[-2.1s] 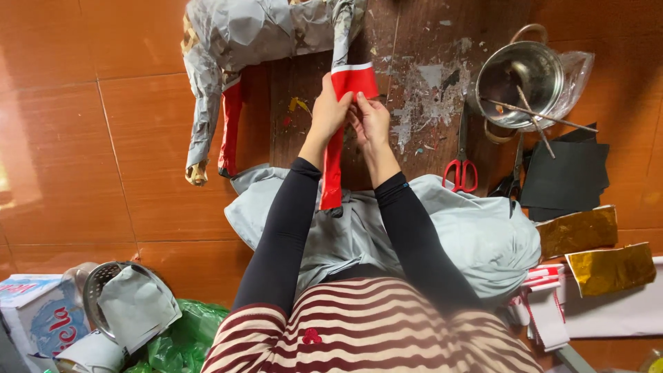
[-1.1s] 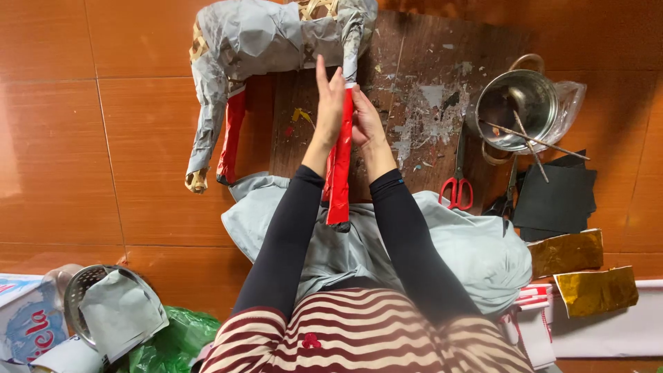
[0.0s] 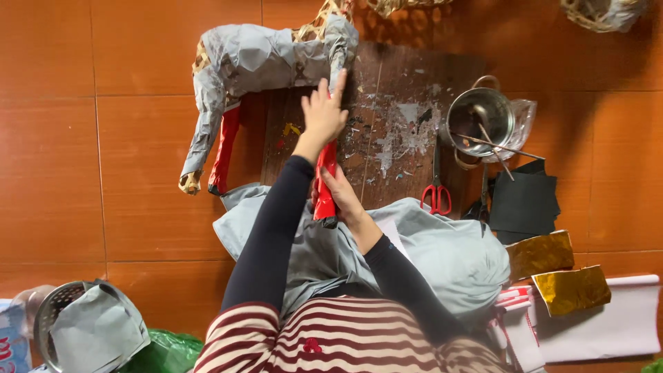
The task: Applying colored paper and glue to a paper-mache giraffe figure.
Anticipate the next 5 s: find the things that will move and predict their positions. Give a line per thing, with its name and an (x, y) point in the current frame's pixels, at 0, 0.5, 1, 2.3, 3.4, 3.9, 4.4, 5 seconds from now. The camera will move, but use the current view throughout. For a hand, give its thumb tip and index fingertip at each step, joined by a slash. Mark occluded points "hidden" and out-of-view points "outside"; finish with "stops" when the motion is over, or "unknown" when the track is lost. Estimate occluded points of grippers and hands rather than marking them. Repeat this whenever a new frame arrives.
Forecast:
paper-mache giraffe figure: (273, 60) (276, 57) (288, 33) (307, 115) (329, 66) stops
red paper sheet: (327, 164) (331, 138) (366, 94) (431, 129) stops
black paper sheet: (524, 203) (524, 203) (524, 203) (524, 203) (524, 203) (509, 207) stops
left hand: (335, 109)/(342, 71) (198, 152)/(208, 149) (250, 136)/(250, 123) (309, 187)/(318, 186) (334, 246)/(330, 262) (331, 241)/(330, 255) stops
right hand: (322, 168)/(320, 164) (317, 182)/(326, 157) (367, 131)/(364, 112) (347, 180)/(345, 173) (530, 177)/(525, 183) (479, 192)/(489, 195) (483, 196)/(486, 198) (485, 191)/(487, 196)

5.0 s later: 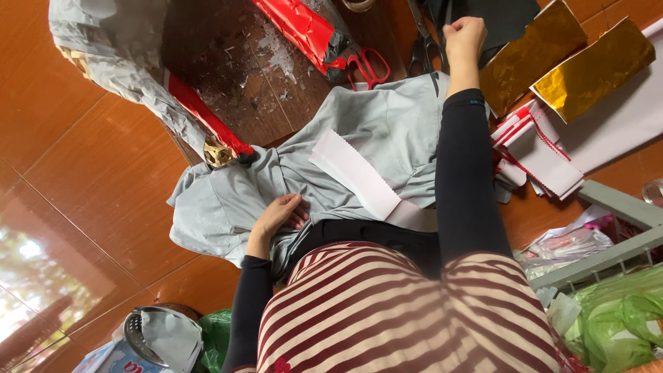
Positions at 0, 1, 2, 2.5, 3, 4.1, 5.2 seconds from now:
paper-mache giraffe figure: (114, 44) (114, 44) (114, 44) (114, 44) (114, 44) (164, 110) (166, 117)
black paper sheet: (492, 21) (374, 73) (268, 137) (270, 128) (227, 135) (228, 127) (259, 115)
left hand: (298, 194)/(307, 207) (297, 185)/(299, 161) (222, 176)/(231, 162) (224, 167)/(240, 150) (202, 163)/(227, 142) (206, 134)/(208, 125) (217, 125)/(206, 109)
right hand: (444, 24)/(449, 29) (351, 119)/(351, 117) (271, 114)/(270, 109) (253, 124)/(250, 108) (235, 153)/(219, 158) (194, 133)/(204, 128) (289, 131)/(274, 125)

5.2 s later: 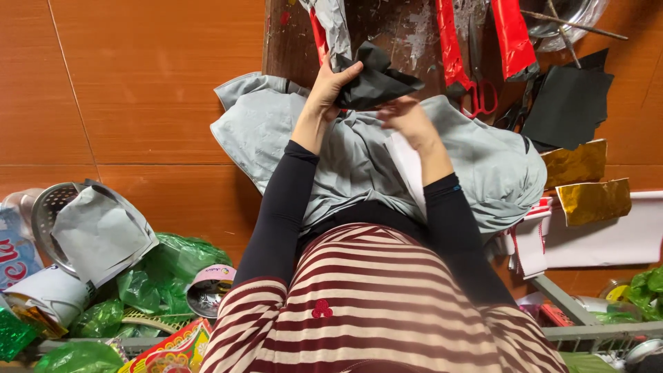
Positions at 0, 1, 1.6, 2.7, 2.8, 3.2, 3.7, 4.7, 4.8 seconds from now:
paper-mache giraffe figure: (331, 23) (337, 30) (339, 29) outside stops
black paper sheet: (373, 81) (352, 80) (345, 88) (355, 101) (373, 133) (388, 166) (368, 156) (381, 140) (381, 142)
left hand: (360, 65)/(345, 41) (349, 57)/(346, 38) (358, 67)/(350, 46) (339, 111)/(349, 114) (351, 130)/(359, 136) (367, 127)/(373, 122) (368, 123)/(371, 118) (359, 131)/(360, 113) (352, 134)/(352, 113)
right hand: (391, 112)/(384, 99) (357, 71)/(360, 60) (389, 91)/(383, 84) (401, 115)/(394, 113) (403, 116)/(395, 105) (404, 153)/(397, 149) (369, 151)/(370, 132) (390, 129)/(392, 120) (399, 125)/(402, 118)

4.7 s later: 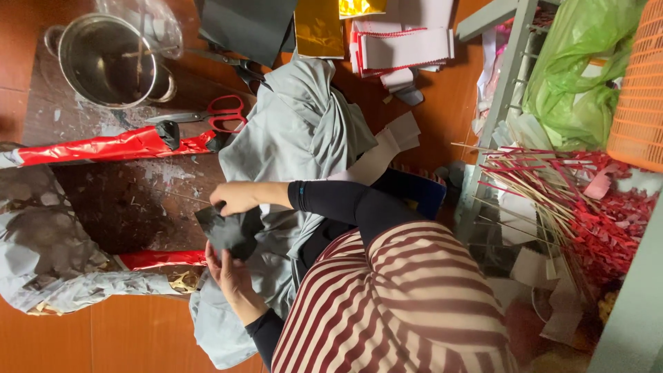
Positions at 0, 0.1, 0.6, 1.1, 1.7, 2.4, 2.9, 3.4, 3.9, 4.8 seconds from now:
black paper sheet: (231, 229) (234, 226) (116, 207) (158, 184) (177, 352) stops
left hand: (218, 253)/(208, 241) (227, 249)/(211, 242) (234, 245)/(234, 234) (252, 235)/(264, 223) (246, 233)/(261, 225) (259, 230)/(272, 222) (261, 239)/(275, 230) (317, 233)/(319, 227) (261, 169)/(258, 165) (204, 215)/(199, 208)
right hand: (223, 216)/(217, 209) (218, 210)/(213, 203) (169, 190)/(153, 193) (213, 223)/(205, 204) (230, 234)/(235, 225) (239, 229)/(242, 218) (226, 228)/(233, 222) (277, 212)/(284, 205) (216, 165)/(225, 151) (201, 181)/(207, 174)

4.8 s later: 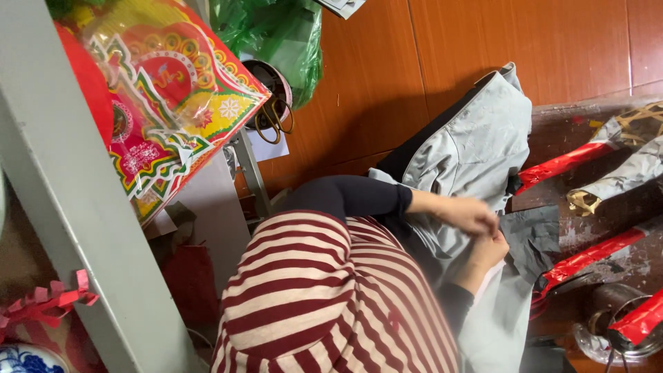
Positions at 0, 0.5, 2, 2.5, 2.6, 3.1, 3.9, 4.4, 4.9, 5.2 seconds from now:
white paper sheet: (267, 143) (267, 143) (267, 143) (267, 143) (267, 143) (267, 143) (260, 91) (562, 163) (546, 306) (608, 310)
round pink tin holding scissors: (265, 95) (265, 95) hidden hidden hidden (279, 41) (276, 25) stops
left hand: (487, 233)/(492, 238) (301, 74)/(299, 68) unknown
right hand: (486, 221)/(480, 226) (504, 216)/(489, 225) (517, 203)/(501, 215) (510, 199)/(494, 211) (510, 200)/(494, 212) (510, 200)/(493, 211) (502, 196)/(485, 205) (476, 209)/(474, 206) (492, 269)/(525, 244) (531, 264)/(529, 266)

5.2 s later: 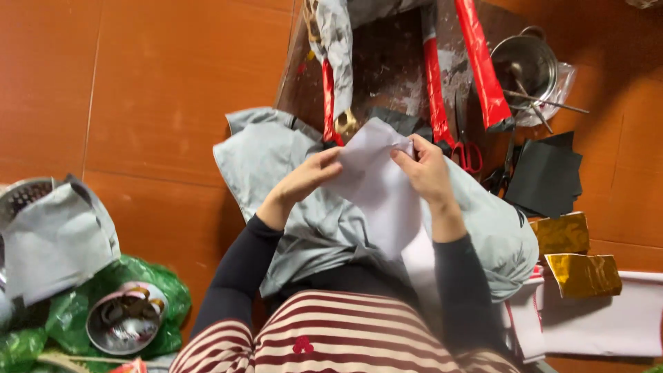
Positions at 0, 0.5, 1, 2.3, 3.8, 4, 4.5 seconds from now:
paper-mache giraffe figure: (357, 12) (357, 12) outside outside (337, 24) (328, 23) (329, 13)
white paper sheet: (377, 181) (344, 123) (330, 112) (344, 94) (343, 99) (340, 98) (340, 85)
left hand: (345, 162)/(357, 154) (334, 92)/(335, 77) (335, 67)/(326, 36) (350, 116)/(340, 86) (347, 130)/(353, 118) (345, 127)/(353, 120) (326, 120)/(355, 129)
right hand: (388, 157)/(393, 157) (395, 126)/(425, 103) (332, 100)/(345, 73) (366, 87)/(352, 87) (351, 170)/(347, 148) (341, 160)/(344, 141) (348, 127)/(353, 128)

